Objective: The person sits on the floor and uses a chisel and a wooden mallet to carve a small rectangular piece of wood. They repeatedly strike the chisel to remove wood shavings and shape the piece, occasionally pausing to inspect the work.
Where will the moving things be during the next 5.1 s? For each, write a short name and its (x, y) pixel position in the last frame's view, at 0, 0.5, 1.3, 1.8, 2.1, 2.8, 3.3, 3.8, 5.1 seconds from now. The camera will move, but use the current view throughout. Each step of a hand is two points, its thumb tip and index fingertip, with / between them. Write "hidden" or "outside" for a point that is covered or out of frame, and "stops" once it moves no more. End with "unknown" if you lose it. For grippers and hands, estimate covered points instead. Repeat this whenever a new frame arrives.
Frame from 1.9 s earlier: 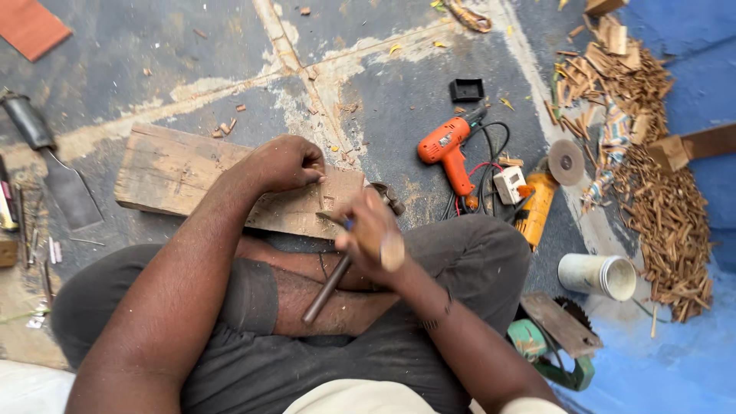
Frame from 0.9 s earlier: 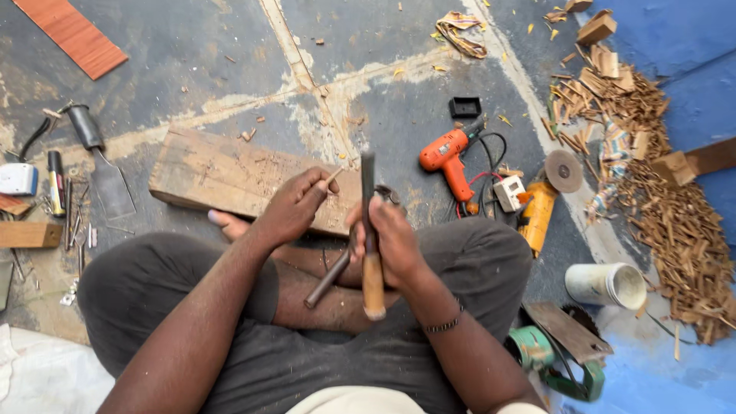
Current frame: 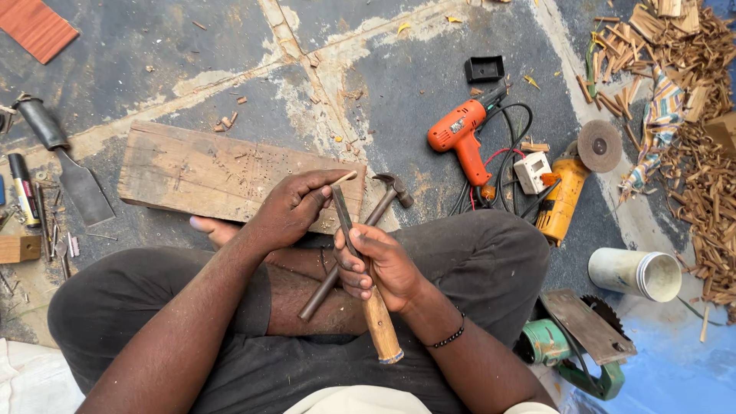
narrow chisel with wooden handle: (366, 279) (376, 275) (398, 276) (353, 218) (341, 231) (341, 247) (343, 245) (359, 196) (417, 218)
small thin wooden peg: (343, 178) (339, 175) (339, 183) (327, 176) (326, 158) (330, 169) (331, 164) (342, 176) hidden
left hand: (329, 191)/(348, 175) (329, 191)/(342, 174) (328, 201)/(343, 187) (321, 186)/(334, 160) (318, 183)/(326, 146) (324, 187)/(334, 153) (325, 181)/(333, 144) (331, 192)/(340, 163) (319, 165)/(326, 172)
right hand: (355, 231)/(343, 246) (372, 227)/(356, 234) (386, 218)/(365, 222) (350, 211)/(349, 172) (337, 222)/(336, 185) (340, 224)/(339, 188) (337, 223)/(338, 186) (360, 172)/(370, 131) (415, 185)/(396, 160)

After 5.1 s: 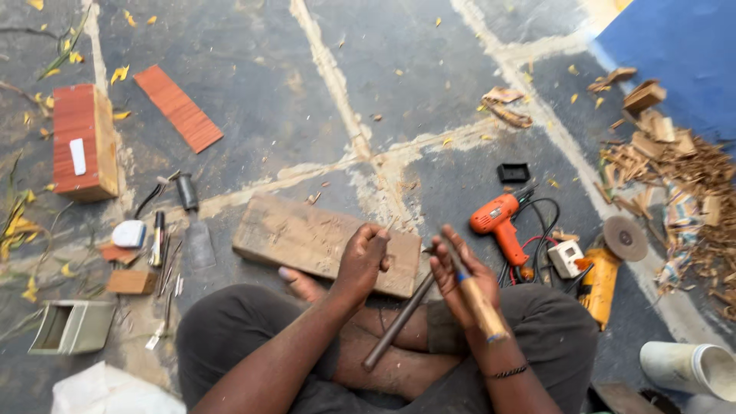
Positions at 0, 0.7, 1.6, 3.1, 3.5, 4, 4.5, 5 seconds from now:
narrow chisel with wooden handle: (466, 282) (448, 289) (466, 253) (431, 237) (439, 248) (426, 251) (432, 244) (420, 249)
small thin wooden peg: hidden hidden (414, 284) (400, 261) (395, 271) (395, 277) stops
left hand: (383, 234)/(388, 240) (381, 239)/(384, 243) (409, 288)/(410, 297) (401, 266)/(395, 270) (398, 263)/(394, 265) (399, 259)/(397, 270) (402, 260)/(401, 274) (402, 261)/(401, 268)
right hand: (463, 252)/(446, 232) (449, 268)/(436, 244) (474, 229)/(466, 212) (435, 233)/(426, 229) (452, 237)/(451, 230) (444, 237)/(439, 237) (467, 219)/(453, 235) (446, 222)/(441, 242)

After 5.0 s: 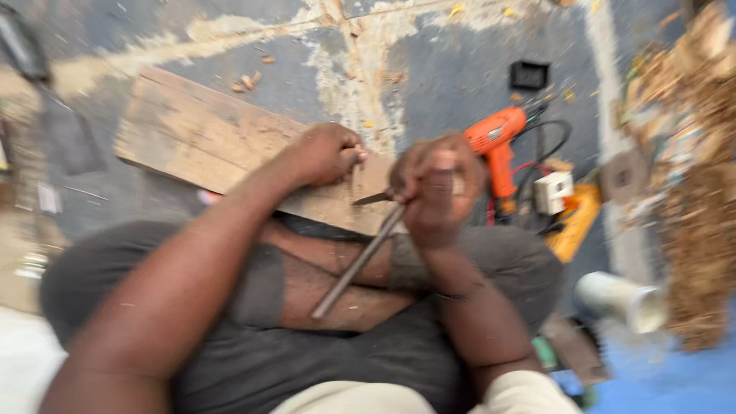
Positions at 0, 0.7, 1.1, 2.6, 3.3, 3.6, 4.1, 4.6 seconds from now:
narrow chisel with wooden handle: (408, 191) (391, 203) (416, 212) (424, 229) (386, 203) (427, 232) (415, 225) (398, 217)
left hand: (365, 154)/(361, 162) (352, 150)/(348, 161) (355, 150)/(348, 163) (351, 141)/(351, 153) (357, 141)/(353, 154) (352, 139)/(353, 151) (357, 137)/(352, 152) (349, 138)/(352, 152)
right hand: (465, 161)/(441, 181) (437, 196)/(410, 196) (474, 231)/(440, 236) (513, 290)/(466, 259) (428, 200)/(400, 181) (479, 269)/(428, 233) (395, 207)/(393, 198) (459, 244)/(414, 214)

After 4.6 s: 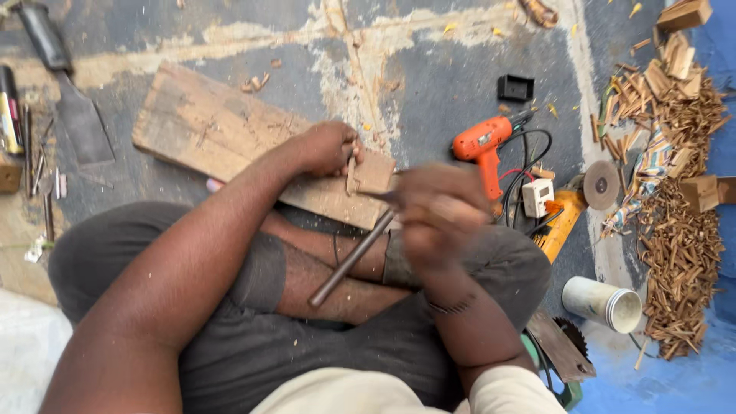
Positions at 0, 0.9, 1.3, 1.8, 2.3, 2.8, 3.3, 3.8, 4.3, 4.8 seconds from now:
narrow chisel with wooden handle: (408, 202) (397, 189) (402, 191) (402, 208) (397, 195) (415, 197) (396, 181) (413, 180) (418, 183) (393, 190)
left hand: (353, 149)/(356, 161) (349, 150)/(350, 164) (348, 150)/(347, 164) (344, 164)/(343, 165) (353, 152)/(350, 162) stops
right hand: (462, 220)/(420, 203) (438, 171)/(415, 173) (459, 198)/(429, 189) (440, 192)/(420, 191) (454, 190)/(427, 178) (484, 208)/(447, 210) (449, 169)/(422, 168) (467, 177)/(446, 178) (433, 169)/(421, 175) (432, 169)/(408, 169)

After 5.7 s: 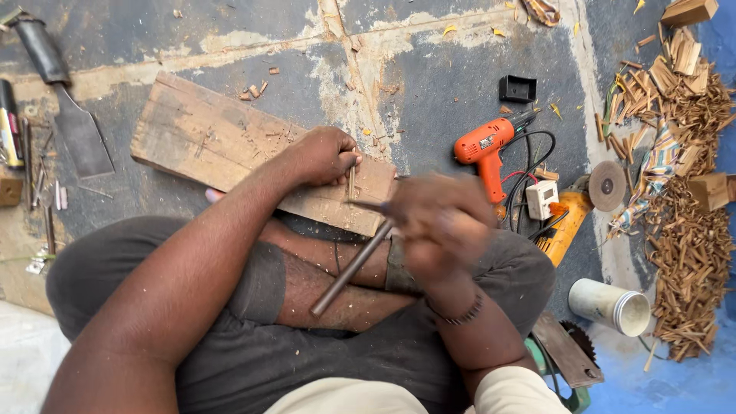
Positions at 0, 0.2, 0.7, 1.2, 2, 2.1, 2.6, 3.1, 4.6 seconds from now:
narrow chisel with wooden handle: (403, 213) (394, 194) (399, 195) (403, 195) (417, 190) (424, 199) (405, 189) (417, 197) (407, 205)
left hand: (360, 152)/(352, 162) (360, 152)/(352, 164) (365, 153)/(353, 161) (363, 154)/(349, 165) (354, 153)/(350, 166) (353, 153)/(350, 165) (358, 154)/(351, 166) (351, 160)/(355, 170) (354, 166)/(361, 173)
right hand: (445, 219)/(424, 218) (434, 185)/(409, 177) (443, 176)/(417, 176) (449, 176)/(421, 177) (498, 198)/(457, 189) (482, 207)/(457, 196) (451, 173)/(434, 173) (442, 207)/(436, 200) (441, 209)/(413, 198)

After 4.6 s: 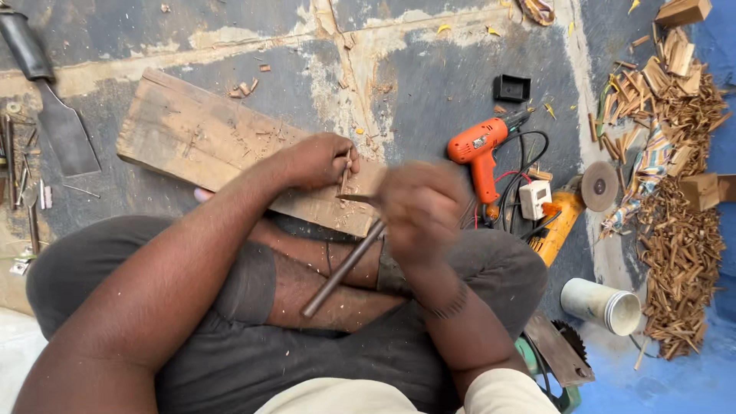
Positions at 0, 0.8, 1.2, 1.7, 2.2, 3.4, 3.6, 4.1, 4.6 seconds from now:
narrow chisel with wooden handle: (391, 202) (406, 209) (381, 196) (401, 208) (386, 194) (377, 191) (377, 186) (393, 172) (405, 185)
small thin wooden peg: (346, 173) (344, 174) (343, 175) (340, 175) (340, 178) (334, 174) (334, 166) (317, 156) (322, 148)
left hand: (343, 166)/(349, 173) (348, 165)/(349, 167) (343, 167)/(349, 172) (340, 165)/(343, 168) (341, 166)/(344, 168) (337, 165)/(334, 164) (345, 156)/(335, 155) (324, 140)/(311, 138) (321, 138)/(313, 136)
right hand: (424, 205)/(398, 195) (422, 204)/(413, 207) (401, 185)/(397, 191) (466, 224)/(434, 222) (436, 186)/(422, 183) (409, 179)/(388, 175) (417, 167)/(394, 165) (447, 142)/(419, 147) (460, 175)/(437, 169)

